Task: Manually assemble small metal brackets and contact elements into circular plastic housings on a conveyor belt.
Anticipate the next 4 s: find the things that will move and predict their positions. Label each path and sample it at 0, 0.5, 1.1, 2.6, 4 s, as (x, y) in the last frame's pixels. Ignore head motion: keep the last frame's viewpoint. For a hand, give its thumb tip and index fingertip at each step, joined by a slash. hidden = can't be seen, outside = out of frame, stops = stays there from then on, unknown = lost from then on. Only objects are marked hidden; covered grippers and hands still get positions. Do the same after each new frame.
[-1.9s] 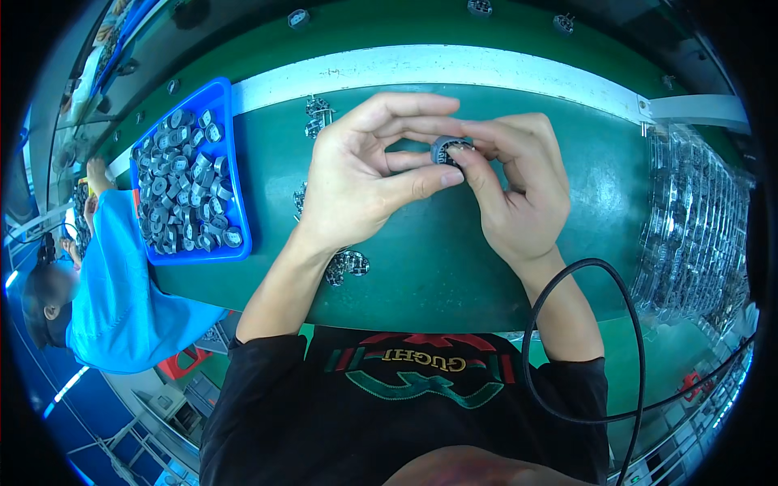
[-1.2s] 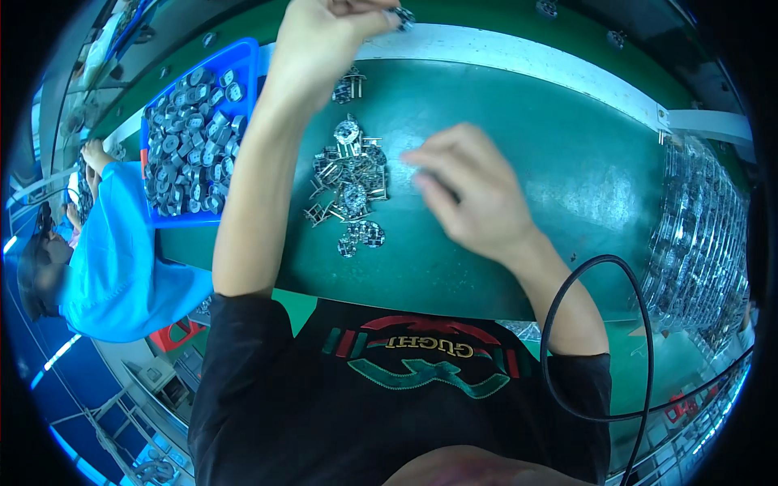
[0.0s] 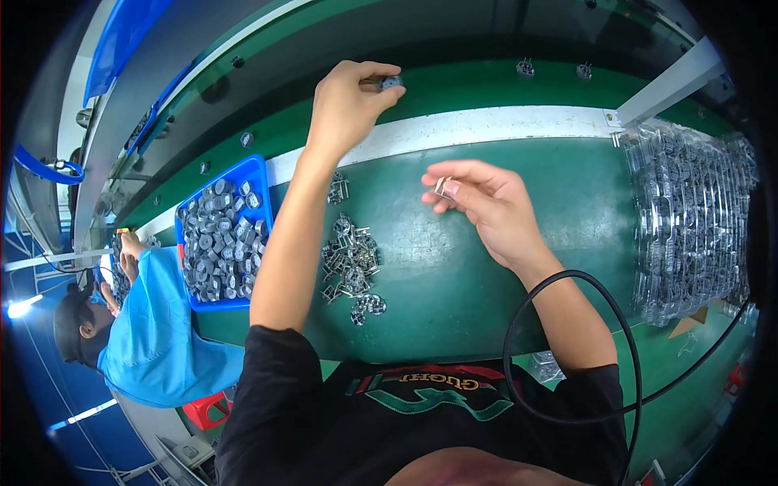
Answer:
gray round plastic housing: (390, 84) (423, 200) (442, 216) (456, 221) (538, 81)
round contact insert with metal pins: (445, 188) (462, 200) (461, 219) (461, 223) (538, 80)
left hand: (398, 93)/(393, 71) (428, 225)/(424, 180) (438, 233)/(433, 197) (435, 237)/(438, 196) (396, 79)/(399, 76)
right hand: (449, 185)/(431, 174) (455, 185)/(454, 168) (446, 209)/(438, 199) (443, 222)/(430, 196) (386, 308)/(388, 297)

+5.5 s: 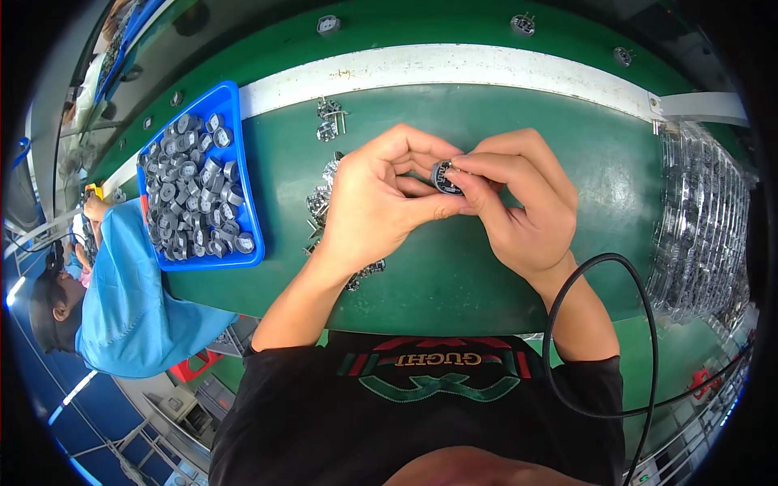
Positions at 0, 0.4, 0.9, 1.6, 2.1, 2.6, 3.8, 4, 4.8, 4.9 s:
gray round plastic housing: (445, 177) (442, 167) (315, 52) (432, 29) (553, 36) stops
gray round plastic housing: (328, 24) hidden hidden (414, 15) (439, 107) (458, 166) (450, 159) (430, 145) outside outside
round contact insert with metal pins: (451, 177) (446, 165) hidden hidden (553, 35) stops
round contact insert with metal pins: hidden hidden (370, 264) (457, 177) (487, 147) (464, 166) (454, 159) (436, 151) outside outside
left hand: (460, 201)/(451, 154) (433, 176)/(440, 142) (302, 50)/(301, 44) (412, 18)/outside (425, 115)/(425, 76) (450, 188)/(449, 136) (443, 166)/(443, 128) (419, 130)/(425, 104) outside outside
right hand: (458, 172)/(462, 162) (458, 164)/(456, 149) (391, 272)/(392, 258) (445, 184)/(434, 170) (486, 146)/(487, 124) (473, 158)/(475, 146) (463, 164)/(446, 131) (466, 165)/(436, 122) (398, 255)/(395, 252) (409, 242)/(402, 239)

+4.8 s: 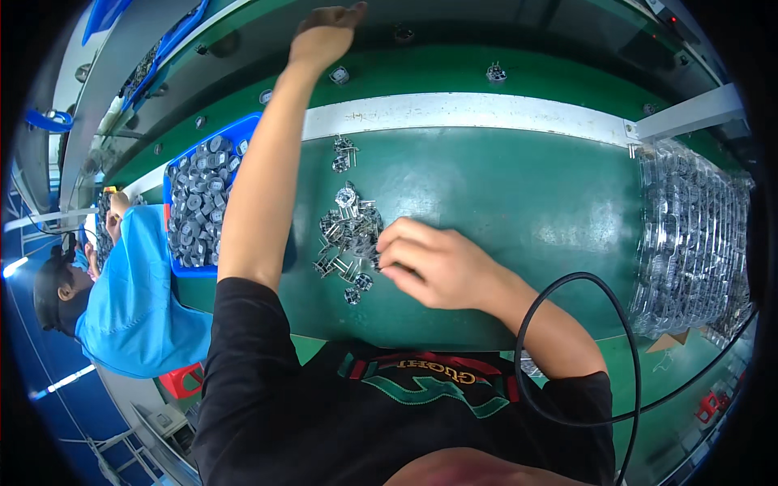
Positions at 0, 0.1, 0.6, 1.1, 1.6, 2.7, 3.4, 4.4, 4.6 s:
gray round plastic housing: (339, 75) (339, 75) (363, 118) (415, 173) (440, 198) (406, 87) (517, 36) stops
gray round plastic housing: (266, 97) (266, 97) (266, 97) (266, 97) hidden hidden (380, 62) (429, 192) (432, 197)
round contact insert with metal pins: (378, 260) (384, 257) (446, 187) (463, 184) (441, 195) (408, 86) (419, 30) hidden hidden
round contact insert with metal pins: hidden hidden (378, 267) (378, 267) (378, 267) (378, 267) hidden (437, 192) (438, 198)
left hand: (373, 22)/(355, 22) (362, 46)/(349, 38) (371, 133)/(369, 98) (417, 191)/(417, 149) (437, 218)/(443, 178) (396, 83)/(396, 72) (395, 66)/(381, 54) (431, 215)/(434, 168) (434, 222)/(439, 178)
right hand: (393, 271)/(391, 268) (403, 260)/(397, 257) (445, 194)/(442, 162) (463, 179)/(463, 161) (452, 191)/(452, 176) (401, 273)/(399, 258) (433, 218)/(412, 208) (448, 189)/(451, 182) (443, 193)/(445, 185)

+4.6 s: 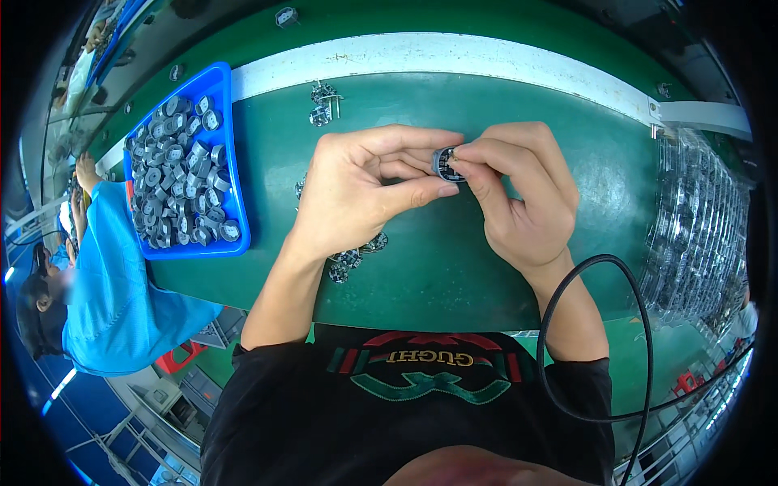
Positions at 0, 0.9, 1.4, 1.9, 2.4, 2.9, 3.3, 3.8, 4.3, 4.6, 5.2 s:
gray round plastic housing: (449, 164) outside (600, 5) stops
gray round plastic housing: (286, 17) hidden hidden (446, 90) (486, 141) (507, 157) (496, 161) (484, 71) (502, 101) outside outside
gray round plastic housing: (176, 72) (176, 72) (176, 72) (176, 72) (176, 72) (176, 72) (176, 72) (176, 72) (176, 72) (176, 72) outside
round contact insert with metal pins: (452, 164) outside outside outside hidden hidden hidden hidden hidden hidden hidden
round contact insert with metal pins: hidden hidden (397, 209) (505, 146) (503, 150) (490, 158) (482, 156) (544, 94) (515, 107) outside outside
round contact insert with metal pins: hidden hidden hidden hidden hidden hidden hidden hidden hidden (371, 197) (410, 183)
left hand: (443, 192)/(452, 137) outside outside (413, 83)/(424, 60) (430, 150)/(445, 105) (443, 177)/(451, 122) (444, 161)/(450, 115) (421, 57)/(429, 35) (451, 79)/(455, 58) outside (386, 2)/outside
right hand: (458, 157)/(464, 150) (395, 238)/(389, 232) (413, 206)/(404, 195) (470, 138)/(468, 119) (487, 144)/(496, 131) (474, 153)/(486, 143) (468, 156)/(457, 131) (399, 205)/(416, 197) (429, 180)/(447, 165) (390, 219)/(399, 207) (418, 200)/(406, 177)

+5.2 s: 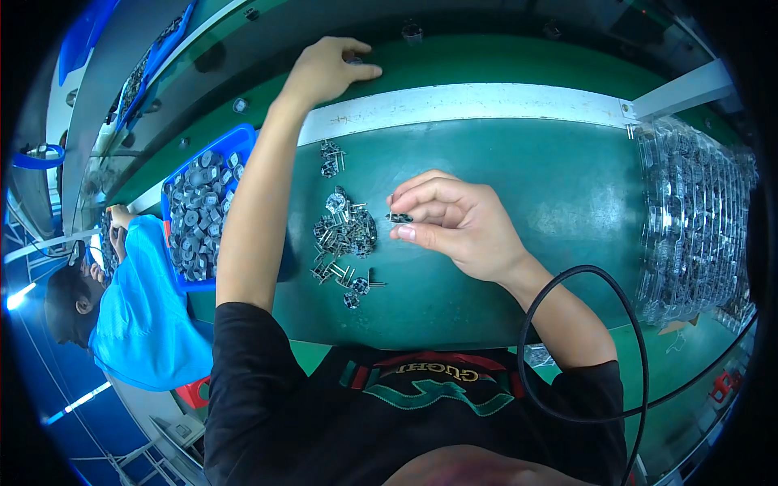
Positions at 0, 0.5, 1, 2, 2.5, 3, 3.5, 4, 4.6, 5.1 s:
gray round plastic housing: (354, 58) (383, 137) (417, 189) (364, 65) (506, 32) stops
gray round plastic housing: (241, 106) (241, 106) (241, 106) (241, 106) (294, 110) (354, 119) (421, 197) (421, 201) (356, 82) (371, 42)
round contact insert with metal pins: (400, 217) (449, 168) (425, 189) (372, 61) (506, 30) stops
round contact insert with metal pins: (374, 279) (374, 279) (375, 279) (375, 278) (387, 239) (436, 188) (430, 194) (431, 202) (359, 80) (371, 40)
left hand: (375, 63)/(364, 47) (410, 164)/(404, 119) (442, 212)/(432, 170) (372, 51)/(365, 47) (325, 61)/(324, 43) (363, 142)/(363, 105) (422, 222)/(430, 182) (426, 223)/(435, 184) (353, 80)/(354, 73) (350, 30)/(338, 33)
right hand: (407, 231)/(396, 212) (459, 164)/(453, 147) (442, 187)/(438, 174) (390, 288)/(391, 277) (401, 253)/(402, 244) (447, 182)/(442, 163) (445, 189)/(441, 177) (443, 200)/(430, 187) (389, 268)/(366, 250) (411, 230)/(408, 221)

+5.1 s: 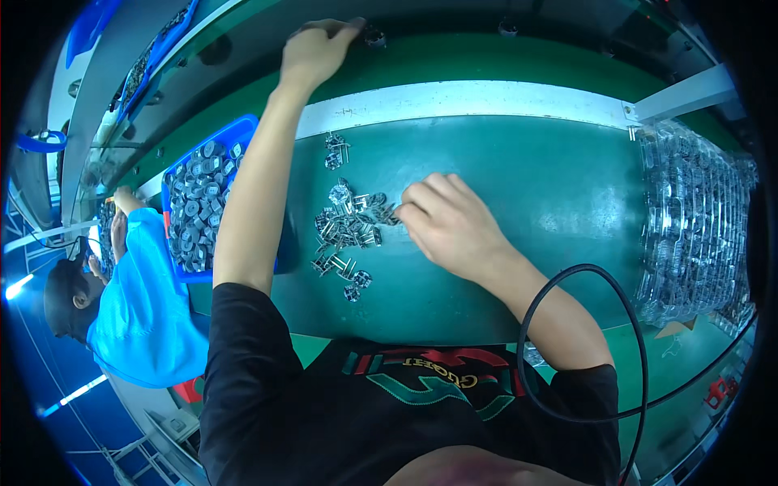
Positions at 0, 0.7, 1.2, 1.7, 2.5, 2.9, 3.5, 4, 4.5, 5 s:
gray round plastic housing: hidden (365, 147) (389, 179) (377, 166) (425, 188) (412, 184) (342, 51) (351, 41) (351, 41) hidden
gray round plastic housing: hidden hidden hidden hidden (201, 126) (201, 126) (201, 126) (229, 104) (259, 84) (423, 184)
round contact insert with metal pins: (390, 215) (435, 186) (446, 182) (433, 185) (431, 196) (414, 190) (345, 52) (351, 39) (351, 39) hidden
round contact insert with metal pins: hidden (396, 199) hidden hidden hidden hidden (400, 205) (429, 195) (418, 209) (426, 182)
left hand: (355, 26)/(342, 28) (382, 175)/(386, 131) (419, 214)/(421, 167) (392, 167)/(417, 150) (417, 210)/(423, 171) (407, 201)/(409, 172) (333, 48)/(330, 42) (248, 67)/(239, 71) (267, 98)/(265, 73) (418, 208)/(433, 163)
right hand: (412, 225)/(409, 215) (452, 179)/(445, 177) (453, 184)/(453, 156) (441, 188)/(440, 169) (440, 193)/(446, 179) (432, 198)/(422, 179) (404, 230)/(397, 211) (441, 206)/(431, 193) (427, 204)/(428, 195) (441, 180)/(440, 171)

